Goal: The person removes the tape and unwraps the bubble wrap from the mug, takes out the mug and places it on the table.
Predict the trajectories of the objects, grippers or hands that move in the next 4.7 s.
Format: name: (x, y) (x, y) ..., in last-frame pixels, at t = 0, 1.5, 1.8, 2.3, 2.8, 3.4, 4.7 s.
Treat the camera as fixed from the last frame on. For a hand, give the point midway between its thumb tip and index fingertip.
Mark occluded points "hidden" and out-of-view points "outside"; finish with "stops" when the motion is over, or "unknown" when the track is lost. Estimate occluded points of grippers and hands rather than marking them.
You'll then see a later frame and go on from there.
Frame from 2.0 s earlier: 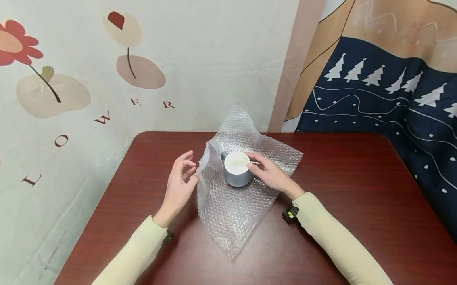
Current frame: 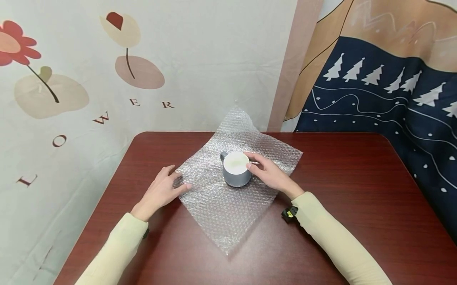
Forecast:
dark gray mug with white interior: (237, 169) (236, 169) (239, 170) (248, 170) (267, 170) (290, 173) (327, 177)
left hand: (179, 181) (214, 183) unknown
right hand: (238, 160) (230, 166) (231, 167) (242, 167) (260, 167) (284, 170) (324, 175)

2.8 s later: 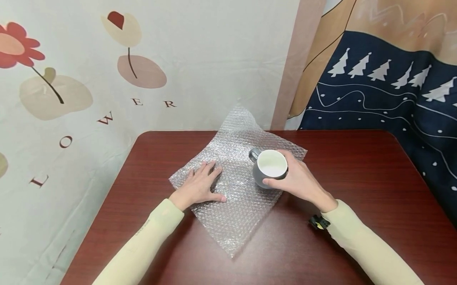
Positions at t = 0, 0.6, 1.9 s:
dark gray mug with white interior: (271, 169) (294, 172) (332, 176)
right hand: (264, 166) (288, 169) (330, 174)

